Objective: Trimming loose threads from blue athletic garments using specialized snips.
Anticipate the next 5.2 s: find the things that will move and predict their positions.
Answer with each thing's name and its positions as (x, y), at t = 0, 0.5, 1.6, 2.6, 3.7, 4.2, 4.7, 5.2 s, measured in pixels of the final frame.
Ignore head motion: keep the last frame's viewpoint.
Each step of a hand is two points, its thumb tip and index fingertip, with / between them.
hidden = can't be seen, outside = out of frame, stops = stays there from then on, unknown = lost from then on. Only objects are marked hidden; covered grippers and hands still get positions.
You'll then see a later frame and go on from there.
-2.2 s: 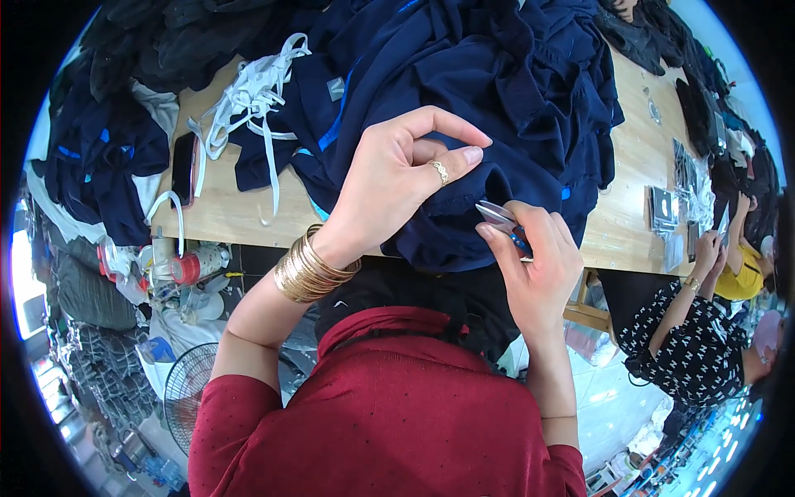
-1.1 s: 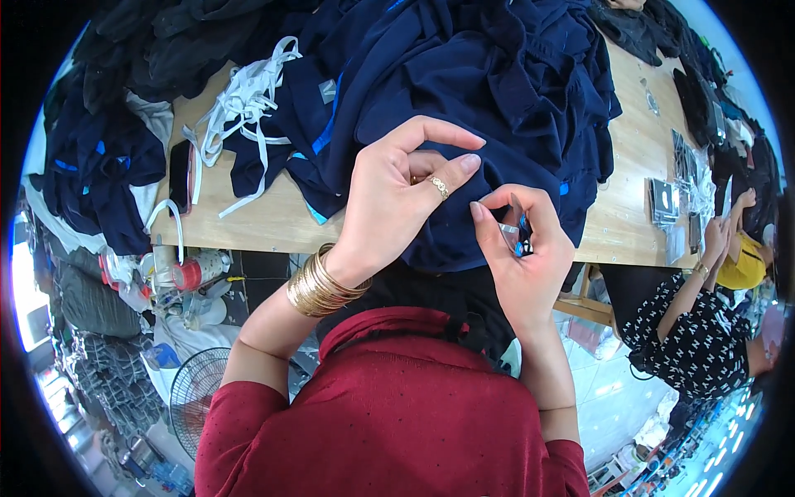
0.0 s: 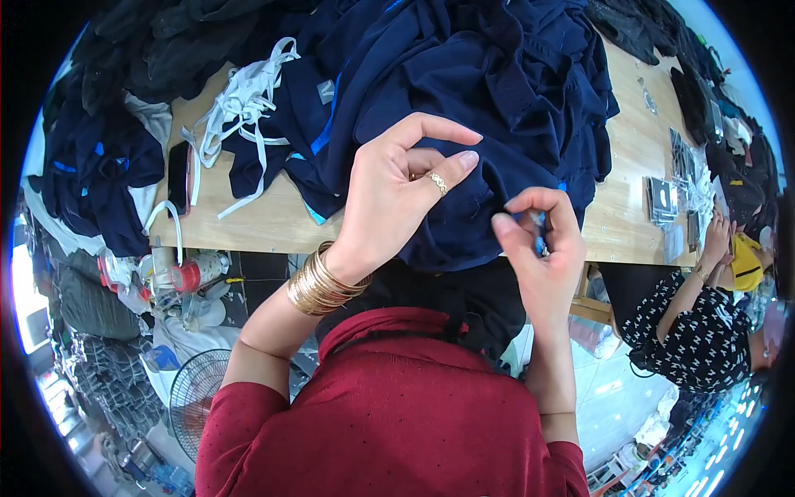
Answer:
blue-handled thread snips: (538, 232) (506, 222) (549, 226) (544, 165) (495, 192) (493, 194) (541, 182) (525, 220)
navy athletic shorts with blue stripes: (478, 143) (482, 140) (482, 136) (478, 125) (489, 121) (486, 124) (486, 125) (483, 134)
left hand: (470, 160)/(466, 144) (467, 158)/(466, 140) (467, 159)/(462, 140) (460, 184)/(459, 187) (451, 164)/(457, 170) (449, 167)/(454, 170) (444, 164)/(454, 164) (421, 161)/(424, 154)
right hand: (493, 217)/(513, 206) (484, 223)/(509, 213) (506, 217)/(525, 200) (513, 151)/(532, 129) (479, 195)/(494, 188) (478, 195)/(494, 191) (524, 188)/(527, 180) (495, 208)/(515, 188)

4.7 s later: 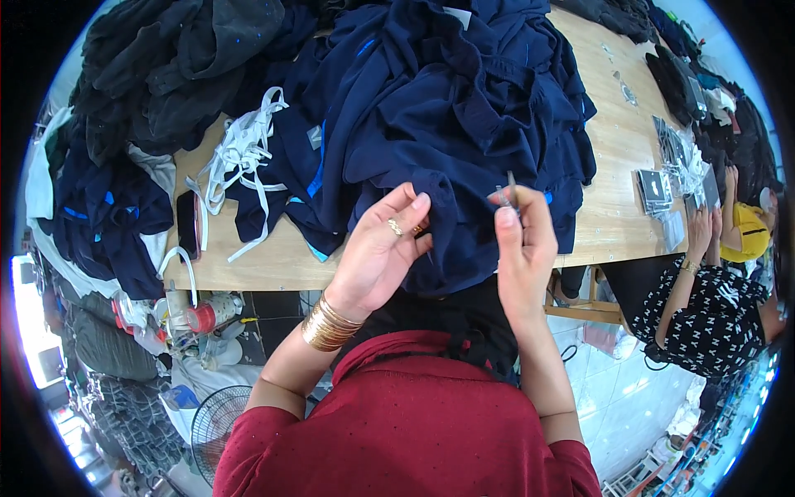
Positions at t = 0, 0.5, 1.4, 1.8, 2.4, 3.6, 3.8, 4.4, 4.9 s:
blue-handled thread snips: (513, 199) (506, 236) (454, 208) (457, 208) (466, 199) (498, 215) (476, 225) (586, 207) (592, 211)
navy athletic shorts with blue stripes: (453, 155) (451, 165) (440, 144) (442, 142) (444, 142) (494, 142) (484, 160) (486, 166) (470, 170)
left hand: (420, 196)/(429, 195) (398, 198)/(401, 190) (415, 194)/(409, 180) (417, 194)/(409, 181) (416, 188)/(399, 181) (471, 192)/(463, 180) (403, 172)/(398, 168) (394, 107)/(400, 117) (407, 123)/(411, 130)
right hand: (496, 207)/(501, 199) (477, 229)/(493, 208) (440, 217)/(457, 195) (441, 212)/(457, 196) (452, 203)/(459, 197) (475, 222)/(483, 205) (462, 243)/(464, 227) (563, 207)/(558, 198) (569, 208)/(563, 201)

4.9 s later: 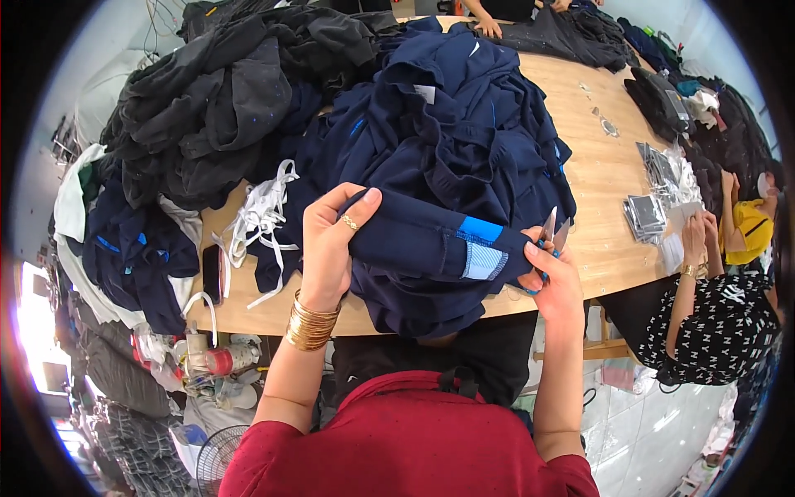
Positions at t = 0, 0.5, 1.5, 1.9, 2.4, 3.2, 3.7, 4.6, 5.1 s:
blue-handled thread snips: (550, 244) (544, 244) (446, 334) (506, 270) (534, 211) (460, 257) (662, 196) (525, 125) (626, 217)
navy athletic shorts with blue stripes: (429, 224) (433, 217) (416, 230) (415, 232) (437, 232) (414, 181) (434, 114) (403, 204) (423, 213)
left hand: (373, 193)/(378, 197) (370, 194)/(375, 199) (267, 221)/(275, 224) (364, 293)/(369, 258) (501, 171)/(480, 140) (206, 41)/(217, 10) (241, 120)/(241, 93) (269, 238)/(282, 228) (319, 260)/(312, 235)
right hand: (527, 245)/(522, 240) (520, 248)/(517, 240) (424, 350)/(433, 338) (488, 282)/(482, 284) (513, 206)/(523, 200) (441, 294)/(444, 280) (645, 176)/(655, 181) (509, 128)/(514, 126) (621, 196)/(620, 196)

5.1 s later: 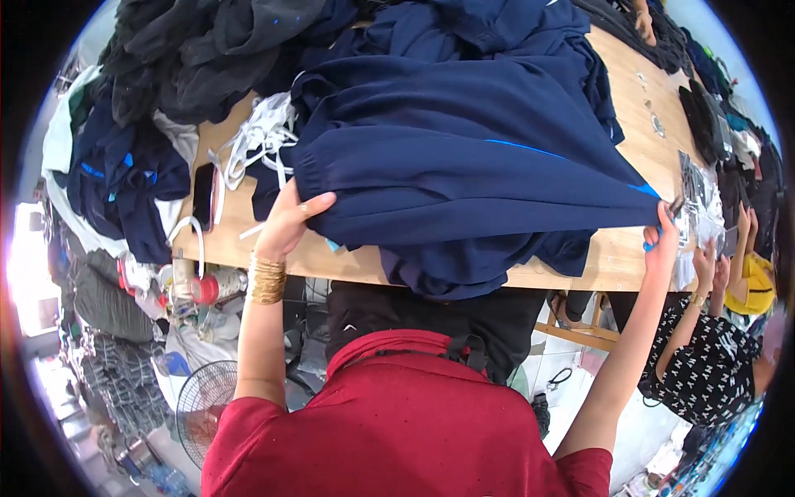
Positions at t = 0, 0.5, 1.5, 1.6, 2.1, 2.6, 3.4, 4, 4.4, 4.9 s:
blue-handled thread snips: (661, 226) (655, 249) (612, 184) (626, 175) (665, 233) (660, 197) (579, 207) (550, 251) (523, 243) (539, 230)
navy athletic shorts with blue stripes: (466, 162) (458, 169) (452, 174) (446, 169) (451, 183) (463, 187) (483, 195) (493, 188) (495, 182) (490, 181)
left hand: (332, 195)/(326, 163) (348, 228)/(343, 182) (328, 207)/(332, 190) (321, 193)/(327, 182) (323, 176)/(336, 165) (268, 119)/(278, 108) (459, 202)/(476, 171) (492, 206)/(486, 198) (490, 210)/(487, 204) (486, 221)/(488, 203)
right hand: (662, 203)/(660, 203) (658, 231)/(657, 230) (590, 173)/(594, 173) (607, 157)/(609, 159) (661, 212)/(659, 217) (658, 173)/(654, 177) (561, 189)/(563, 184) (530, 233)/(537, 224) (506, 221)/(513, 212) (519, 219)/(526, 212)

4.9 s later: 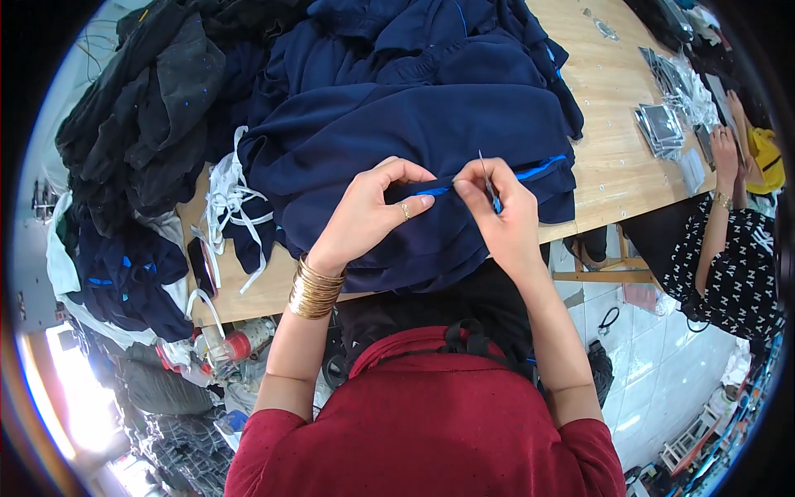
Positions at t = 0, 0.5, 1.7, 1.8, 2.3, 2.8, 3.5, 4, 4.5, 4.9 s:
blue-handled thread snips: (491, 190) (461, 201) (488, 176) (491, 175) (496, 189) (512, 204) (482, 220) (501, 202) (512, 206) (517, 227)
left hand: (429, 202)/(428, 183) (432, 196)/(431, 180) (430, 194)/(428, 187) (430, 194)/(428, 187) (461, 198)/(463, 185) (451, 202)/(448, 181) (447, 207)/(447, 182) (454, 208)/(448, 180) (453, 216)/(452, 204) (452, 234)/(450, 227)
right hand: (464, 187)/(468, 177) (455, 194)/(453, 177) (463, 183)/(470, 180) (469, 177)/(475, 176) (474, 186)/(482, 182) (485, 200)/(490, 186) (482, 213)/(477, 197) (477, 207)/(481, 195) (485, 208)/(491, 196) (489, 220)/(496, 207)

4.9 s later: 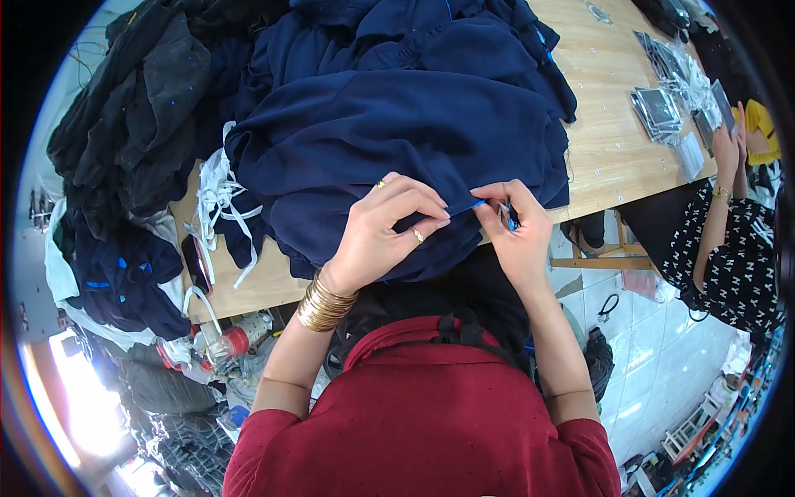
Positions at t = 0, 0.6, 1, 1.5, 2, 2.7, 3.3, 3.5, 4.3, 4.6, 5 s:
blue-handled thread snips: (507, 214) (486, 228) (474, 237) (480, 230) (468, 232) (467, 230) (558, 212) (572, 189) (692, 38) hidden (639, 191)
navy athletic shorts with blue stripes: (400, 155) (399, 160) (397, 163) (394, 161) (389, 159) (389, 159) (386, 170) (386, 170) (372, 114) outside (399, 121)
left hand: (438, 222)/(436, 215) (433, 224)/(435, 214) (432, 225)/(435, 217) (428, 213)/(426, 206) (429, 208)/(425, 204) (433, 210)/(429, 205) (231, 224)/(226, 213) (240, 217)/(231, 200) (134, 73)/(161, 49) unknown
right hand: (478, 207)/(484, 193) (472, 236)/(490, 222) (463, 244)/(478, 233) (469, 234)/(482, 225) (461, 238)/(474, 226) (459, 234)/(473, 224) (538, 207)/(551, 205) (550, 176)/(559, 171) unknown

